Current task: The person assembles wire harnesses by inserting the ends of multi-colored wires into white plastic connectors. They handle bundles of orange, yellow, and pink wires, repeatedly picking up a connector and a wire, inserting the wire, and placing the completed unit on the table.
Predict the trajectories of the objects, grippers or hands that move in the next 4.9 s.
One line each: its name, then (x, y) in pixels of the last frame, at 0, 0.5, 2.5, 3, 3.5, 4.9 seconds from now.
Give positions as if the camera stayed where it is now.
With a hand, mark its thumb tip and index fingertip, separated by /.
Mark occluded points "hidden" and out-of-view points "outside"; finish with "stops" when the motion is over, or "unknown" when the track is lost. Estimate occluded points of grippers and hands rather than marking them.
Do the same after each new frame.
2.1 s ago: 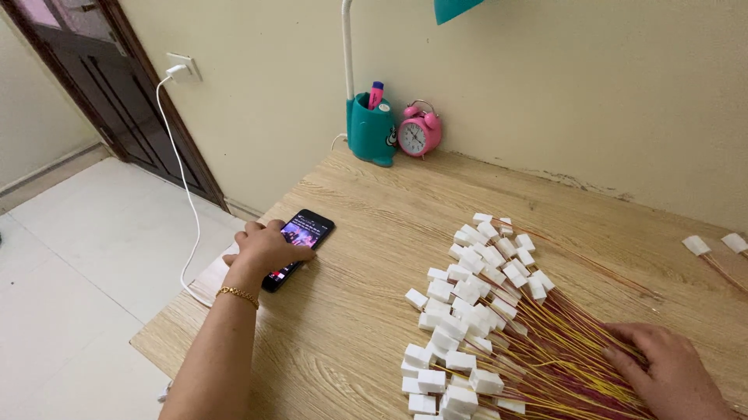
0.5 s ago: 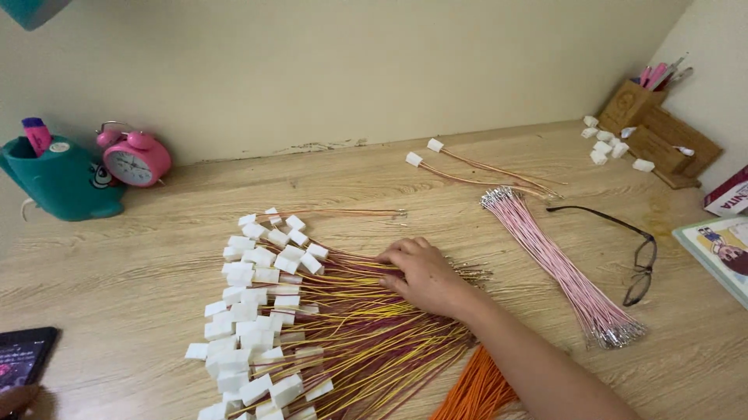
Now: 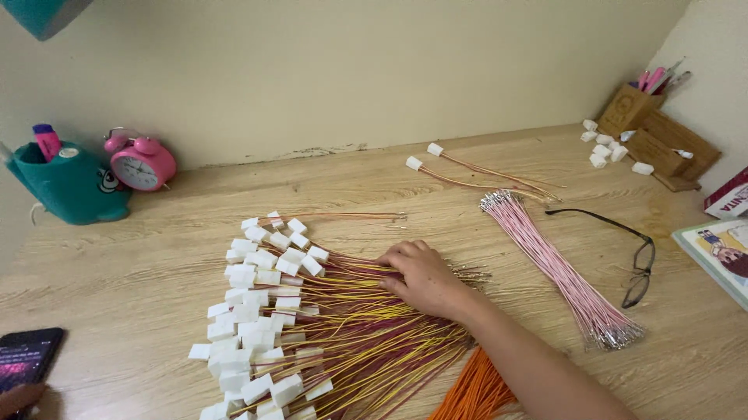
dark-framed eyeglasses: (640, 259) (640, 259) (586, 242) (563, 231) (537, 218) outside
right hand: (382, 284)/(379, 267) (379, 281)/(375, 259) (654, 267)/(646, 258) unknown

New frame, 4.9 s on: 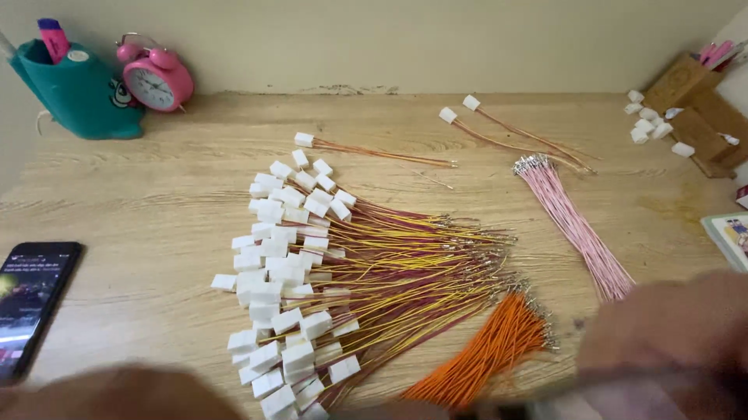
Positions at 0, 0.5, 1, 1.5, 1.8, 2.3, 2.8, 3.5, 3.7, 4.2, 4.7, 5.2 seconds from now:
bundle of yellow and red wires with white connectors: (351, 268) (351, 268) (351, 268) (351, 268) (351, 268) (356, 260) (361, 257) (345, 257) (346, 254) (345, 253) (339, 257) (332, 268)
bundle of orange wires: (482, 356) (482, 356) (482, 356) (482, 356) (468, 367) (483, 370) (492, 371) (501, 366) (502, 364) (494, 339) (449, 337) (471, 366)
right hand: (667, 335)/(664, 352) (662, 387)/(662, 394) outside outside/(409, 397) outside/(414, 386) (416, 410)/(427, 409) (422, 419)/(433, 414) (433, 414)/(443, 416) (434, 414)/(444, 414) (423, 390)/(400, 387) (409, 402)/(393, 390) (438, 402)/(416, 389)

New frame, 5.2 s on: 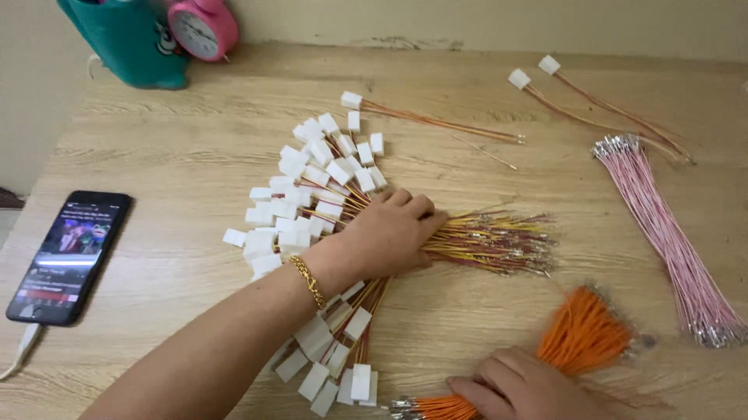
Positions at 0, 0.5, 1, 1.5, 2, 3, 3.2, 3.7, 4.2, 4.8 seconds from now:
bundle of yellow and red wires with white connectors: (374, 243) (364, 239) (356, 244) stops
bundle of orange wires: (526, 376) (520, 344) (517, 350) stops
single orange wire: hidden hidden hidden (496, 331) (510, 292) (517, 270) (510, 253) (512, 123) (428, 125) (434, 117)
white connector with red and yellow wires: hidden hidden hidden hidden hidden hidden hidden hidden (346, 147) (342, 122)
left hand: (430, 263)/(447, 212) (430, 261)/(439, 208) (378, 142)/(383, 134) (349, 154)/(357, 154) (451, 272)/(457, 249) (436, 310)/(443, 313) (419, 344)/(425, 347) (336, 139)/(350, 134) (335, 145)/(350, 140) (341, 131)/(347, 102)
right hand: (473, 393)/(450, 377) (471, 376)/(450, 349) (457, 372)/(459, 364) (492, 319)/(487, 319) (488, 271)/(483, 274) (484, 248)/(485, 261) (481, 230)/(478, 239) (492, 107)/(493, 122) (415, 119)/(416, 134) (425, 112)/(422, 132)

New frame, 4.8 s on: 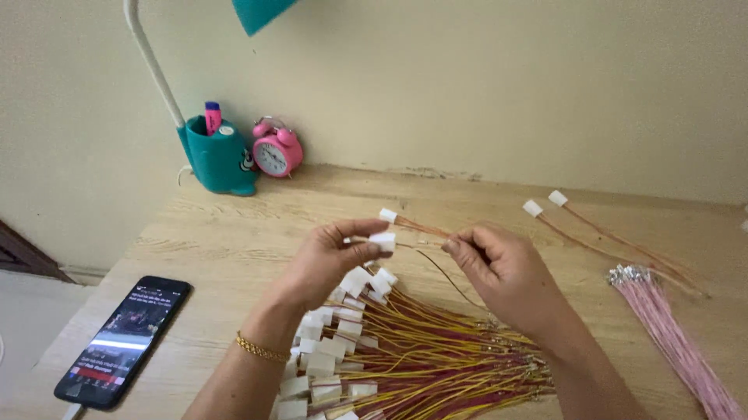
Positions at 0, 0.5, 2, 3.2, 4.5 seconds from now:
single orange wire: (462, 247) (456, 246) (490, 239) (449, 268) (440, 268)
white connector with red and yellow wires: (383, 241) (398, 251) (368, 242) (394, 258) (399, 262)
left hand: (382, 250)/(388, 225) (390, 252)/(395, 232) (362, 242)/(366, 230) (387, 259)/(392, 249) (395, 263)/(401, 252)
right hand: (455, 243)/(451, 257) (458, 240)/(450, 248) (494, 242)/(492, 245) (441, 268)/(442, 274) (430, 266)/(431, 269)

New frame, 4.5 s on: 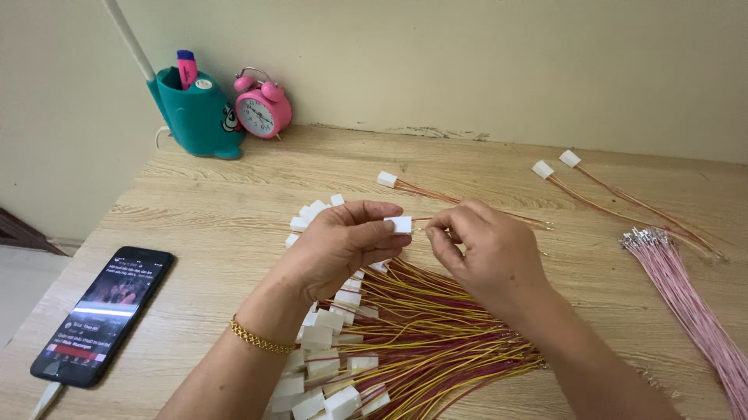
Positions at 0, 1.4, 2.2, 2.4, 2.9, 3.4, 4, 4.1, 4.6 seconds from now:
single orange wire: (444, 231) (437, 237) (452, 204) (463, 206) (426, 205) (452, 219) stops
white connector with red and yellow wires: (399, 225) (402, 232) (372, 216) (372, 215) (355, 223) (370, 224) stops
single pink wire: hidden hidden hidden hidden hidden hidden (701, 269) (707, 273) outside
left hand: (394, 227)/(400, 214) (398, 232)/(401, 220) (367, 215)/(375, 205) (361, 213)/(370, 204) (343, 213)/(354, 213) (360, 219)/(370, 216) (360, 217)/(368, 214) stops
right hand: (433, 228)/(434, 232) (422, 239)/(427, 242) (480, 205)/(481, 219) (507, 202)/(505, 212) (518, 193)/(511, 188) (640, 253)/(660, 262) (689, 236)/(687, 243) (700, 233)/(692, 240) outside

